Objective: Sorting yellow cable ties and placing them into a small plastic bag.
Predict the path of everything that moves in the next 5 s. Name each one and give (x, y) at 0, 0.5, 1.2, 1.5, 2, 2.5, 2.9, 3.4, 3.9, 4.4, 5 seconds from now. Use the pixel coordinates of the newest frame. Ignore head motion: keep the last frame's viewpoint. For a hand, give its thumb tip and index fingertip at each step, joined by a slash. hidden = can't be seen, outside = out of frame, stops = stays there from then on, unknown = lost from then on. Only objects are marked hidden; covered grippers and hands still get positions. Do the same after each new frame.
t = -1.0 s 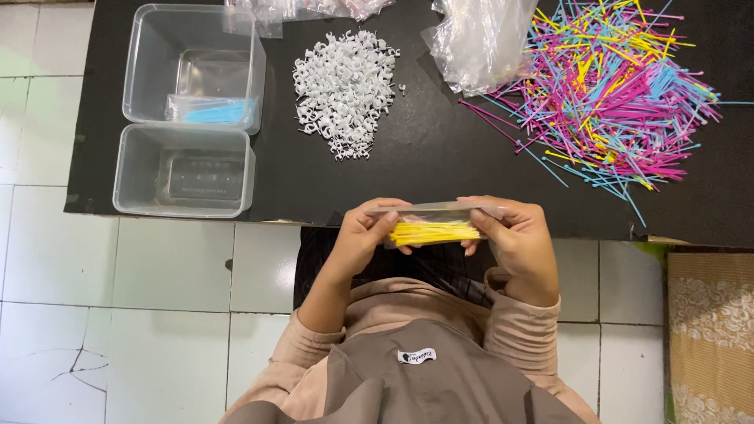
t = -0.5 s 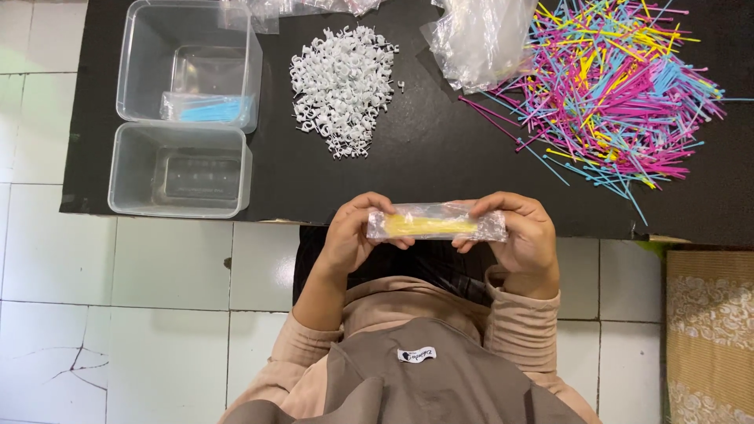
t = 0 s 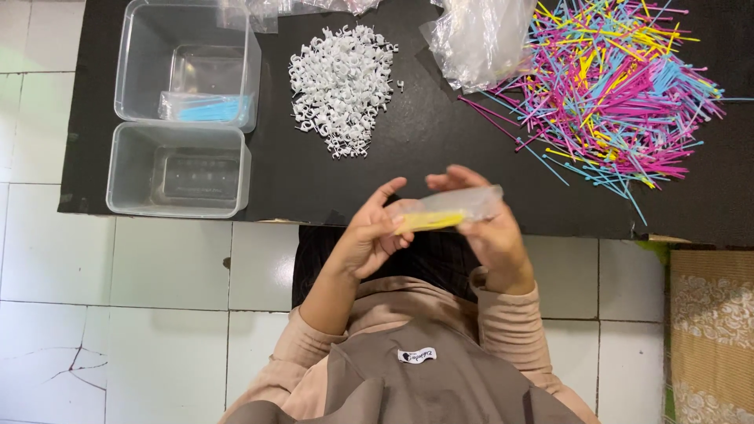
small clear bag of yellow cable ties: (443, 212) (431, 212) (412, 214) (401, 209) (392, 204) (396, 205) (397, 211) (394, 211) (306, 215) (175, 88) (202, 71)
left hand: (400, 222)/(403, 183) (419, 232)/(415, 204) (410, 218)/(407, 221) (397, 211)/(394, 217) (391, 205)/(387, 213) (394, 208)/(389, 214) (393, 210)/(388, 216) (395, 218)/(392, 206) (295, 201)/(296, 189) (122, 89)/(116, 72) (145, 63)/(159, 53)
right hand: (459, 232)/(452, 168) (422, 235)/(436, 234) (406, 246)/(426, 243) (400, 263)/(407, 243) (407, 237)/(419, 232) (410, 231)/(420, 234) (404, 241)/(418, 245) (392, 227)/(410, 236) (332, 235)/(327, 218) (240, 82)/(230, 79) (243, 52)/(224, 54)

